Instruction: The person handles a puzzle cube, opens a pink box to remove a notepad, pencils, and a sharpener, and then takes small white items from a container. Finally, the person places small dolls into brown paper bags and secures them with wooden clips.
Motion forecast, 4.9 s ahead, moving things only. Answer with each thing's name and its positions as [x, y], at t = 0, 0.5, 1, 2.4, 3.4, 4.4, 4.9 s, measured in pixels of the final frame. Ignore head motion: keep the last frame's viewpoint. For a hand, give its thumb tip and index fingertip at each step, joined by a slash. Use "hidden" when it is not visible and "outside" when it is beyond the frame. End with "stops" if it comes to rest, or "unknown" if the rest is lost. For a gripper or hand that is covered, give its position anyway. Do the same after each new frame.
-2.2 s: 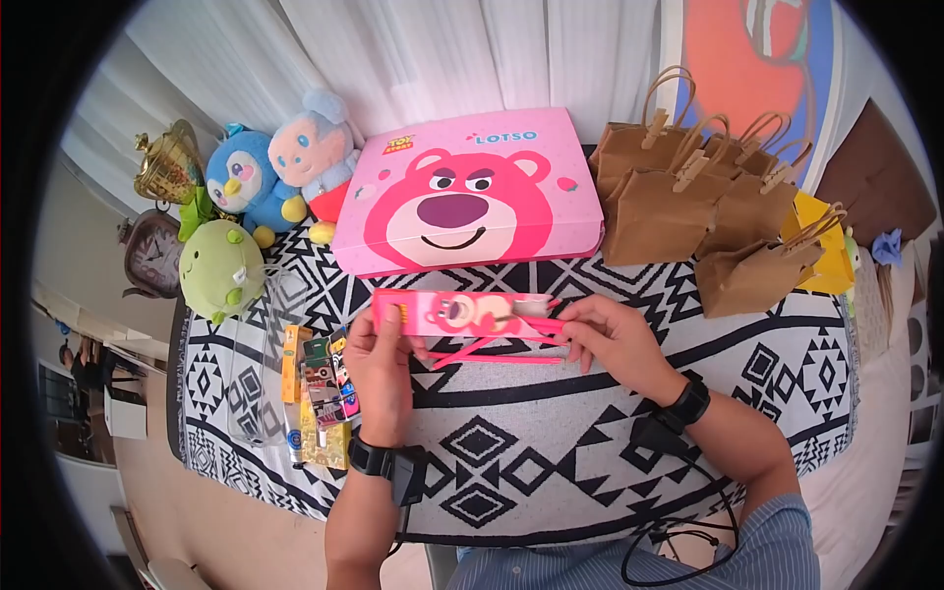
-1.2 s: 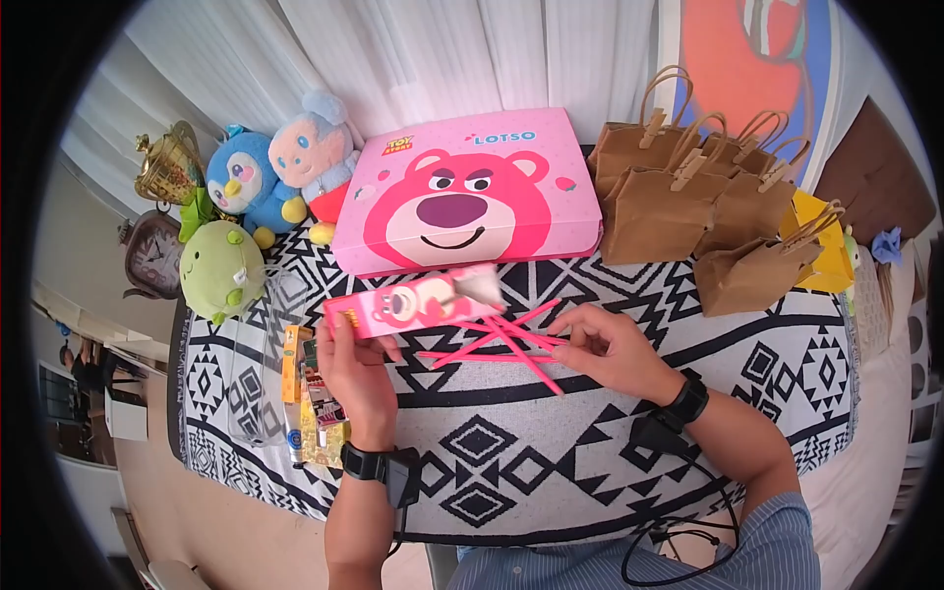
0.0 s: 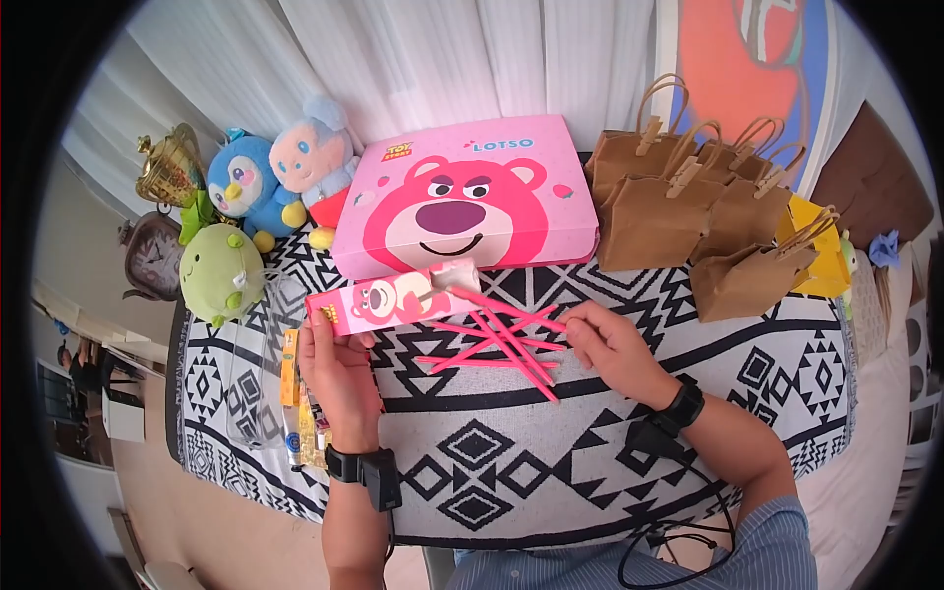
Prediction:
slim pink Lotso pencil box: [391, 298] [390, 292] [455, 297] [447, 361] [434, 389] stops
large pink Lotso gift box: [465, 204] [465, 204] [465, 204] [465, 204] [465, 204] [460, 197] [476, 154]
left hand: [312, 313]/[332, 308] [311, 319]/[328, 316] [386, 329]/[397, 323] [397, 328]/[385, 313] outside [377, 311]/[388, 332] [403, 333]/[396, 331]
right hand: [571, 326]/[562, 331] [575, 318]/[565, 322] [559, 348]/[550, 327] [554, 364]/[554, 368] [548, 355]/[546, 366] [487, 257]/[476, 249] [452, 143]/[447, 121]

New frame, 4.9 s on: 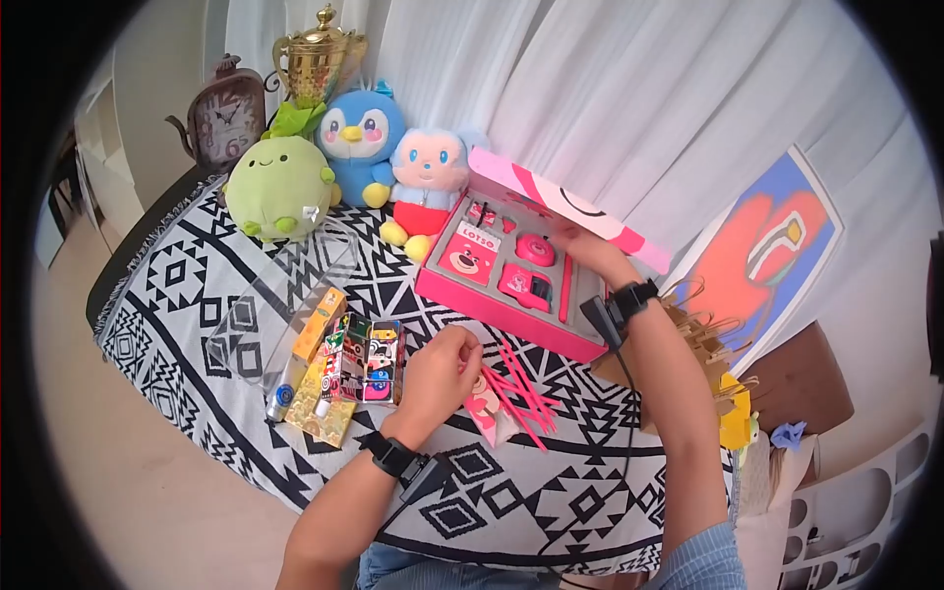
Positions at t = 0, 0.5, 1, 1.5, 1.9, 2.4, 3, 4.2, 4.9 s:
large pink Lotso gift box: [534, 248] [539, 243] [542, 252] [535, 239] [529, 262] [520, 280] stops
small clear plastic case: [481, 214] [481, 214] [480, 206] [480, 197] [471, 279] [516, 397] [529, 408] [521, 459] [500, 427]
left hand: [479, 352]/[472, 347] [479, 357]/[474, 350] [479, 356]/[470, 350] [477, 354]/[468, 346] [461, 311]/[467, 316] [528, 406]/[519, 387] [541, 431]/[535, 404] [530, 459]/[544, 445] [499, 405]/[506, 396]
right hand: [550, 239]/[550, 220] [496, 223]/[506, 213] [485, 214]/[488, 208] [491, 196]/[495, 201] [496, 291]/[484, 283] [538, 421]/[528, 404] [544, 430]/[545, 418] [570, 384]/[568, 370] [543, 415]/[548, 386]

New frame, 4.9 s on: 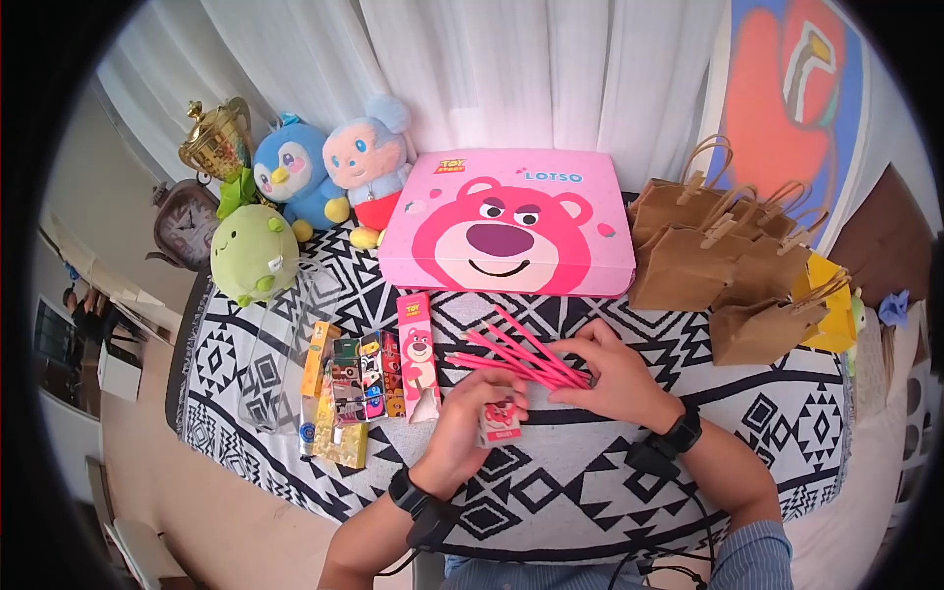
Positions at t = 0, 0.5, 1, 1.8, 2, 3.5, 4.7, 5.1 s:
small clear plastic case: [500, 419] [503, 405] [537, 426] [537, 398] [530, 392] [527, 394] [383, 311] [369, 307]
small white eraser refills: hidden hidden hidden [535, 397] [535, 407] [516, 409] stops
left hand: [495, 392]/[508, 377] [478, 357]/[511, 373] [545, 404]/[536, 373] [540, 419]/[534, 379] [531, 409]/[523, 373] [502, 372]/[506, 372] [360, 333]/[389, 322] [397, 348]/[443, 349]
right hand: [559, 388]/[558, 351] [563, 371]/[565, 348] [535, 460]/[511, 390] [543, 415]/[524, 373] [550, 403]/[529, 368] [556, 406]/[541, 385] [575, 364]/[564, 363] [573, 364]/[563, 363]

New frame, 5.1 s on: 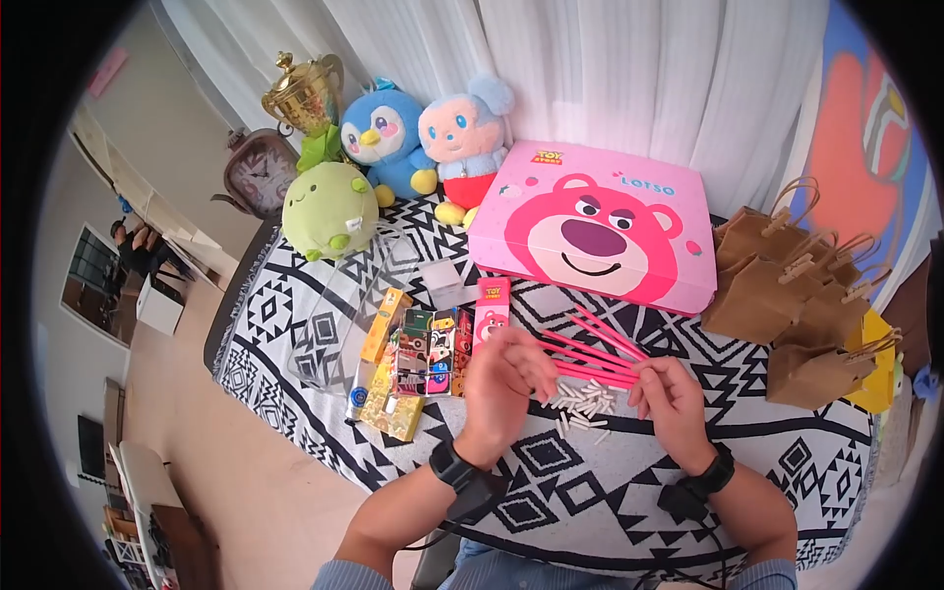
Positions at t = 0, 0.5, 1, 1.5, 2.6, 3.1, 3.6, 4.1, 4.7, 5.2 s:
large pink Lotso gift box: [593, 229] [593, 229] [593, 229] [605, 196] [619, 189] [600, 177] [566, 223] [563, 236] [563, 236] [553, 221]
round pink desk vacuum: hidden hidden hidden [595, 188] [612, 179] [611, 159] [648, 263] [669, 438] stops
left hand: [480, 328]/[525, 337] [513, 328]/[542, 352] [535, 337]/[558, 365] [541, 339]/[560, 365] [539, 344]/[558, 374] [538, 343]/[558, 370] [521, 329]/[546, 356] [522, 330]/[540, 335] stops
right hand: [645, 374]/[635, 372] [650, 368]/[640, 365] [636, 317]/[615, 303] [624, 175]/[625, 151] [600, 189]/[619, 170] [587, 154]/[601, 141] [628, 299]/[658, 233] [651, 476]/[677, 397] [624, 367]/[618, 323] [596, 308]/[586, 245]

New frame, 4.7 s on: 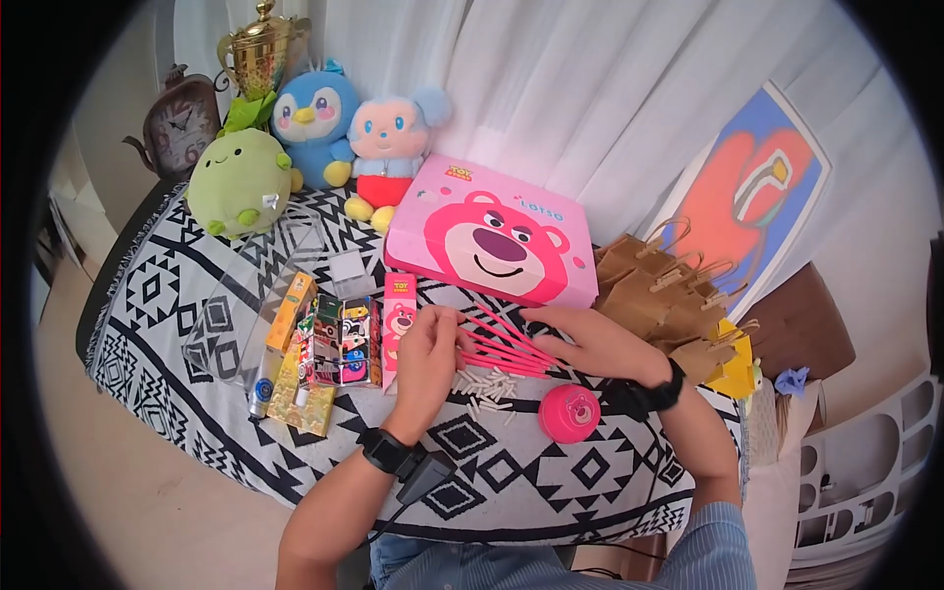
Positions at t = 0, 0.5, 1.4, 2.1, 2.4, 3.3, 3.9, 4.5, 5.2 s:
large pink Lotso gift box: [494, 236] [489, 223] [503, 223] [497, 216] [491, 212] [477, 215] [477, 215] [498, 199] [500, 195]
pink and black pencil sharpener: [495, 244] [495, 244] [497, 242] [503, 235] [502, 218] [335, 259] [347, 253] stops
left hand: [450, 312]/[461, 323] [452, 313]/[461, 323] [467, 322]/[469, 330] [470, 326]/[468, 331] [473, 326]/[471, 332] [499, 370]/[494, 369] [501, 374]/[495, 373] stops
right hand: [539, 347]/[528, 313] [517, 297]/[509, 247] [509, 265]/[524, 245] [507, 242]/[519, 216] [501, 206]/[513, 186] [323, 255]/[366, 227] [375, 274]/[375, 234] [493, 179]/[487, 164] [481, 190]/[479, 181]

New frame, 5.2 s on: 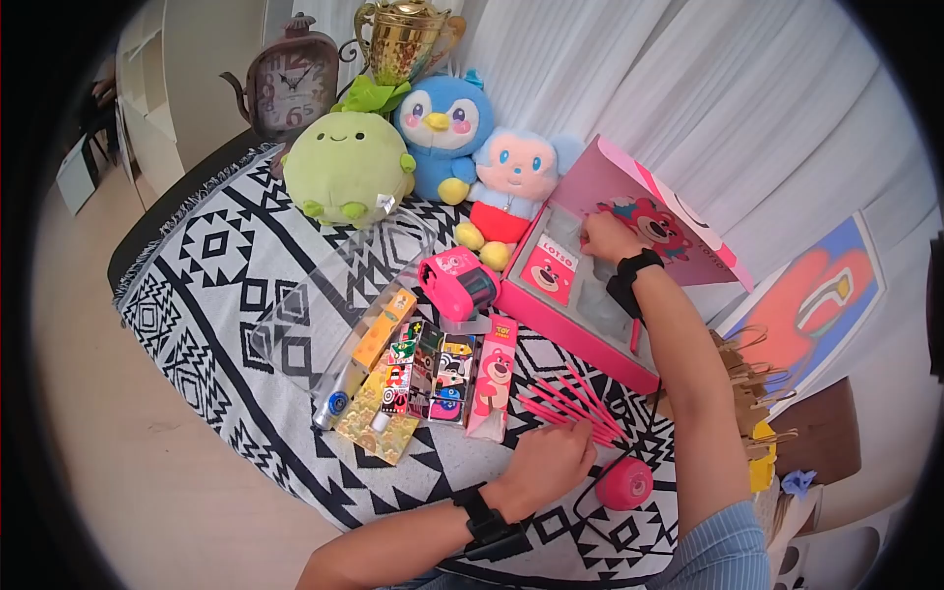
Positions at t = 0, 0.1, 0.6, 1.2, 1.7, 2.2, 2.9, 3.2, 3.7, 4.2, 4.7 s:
large pink Lotso gift box: [609, 263] [608, 264] [610, 272] [608, 301] [608, 301] [609, 297] [608, 285] [613, 283] [612, 284] [592, 302] [592, 302]
small strawberry eraser: [594, 242] [594, 242] [598, 240] [548, 348] [527, 379] stops
pink Lotso notepad: [550, 270] [550, 270] [550, 270] [550, 270] [550, 270] [550, 270] [551, 269] [554, 270] [568, 284] [604, 411] [497, 356]
left hand: [588, 443]/[577, 441] [587, 443]/[580, 440] [588, 445]/[582, 443] [589, 449]/[583, 445] [592, 452]/[587, 448] [592, 452]/[586, 448] [590, 448]/[582, 448] [581, 432]/[574, 430] [573, 410]/[560, 386] [609, 413]/[587, 405] [484, 325]/[477, 313]
right hand: [588, 250]/[587, 240] [589, 248]/[586, 241] [608, 241]/[606, 240] [563, 348]/[559, 341] [553, 369]/[551, 360] [587, 302]/[587, 267] [540, 270]/[551, 236] [549, 264]/[562, 229] [582, 278]/[591, 246] [638, 391]/[638, 366] [685, 447]/[673, 437]

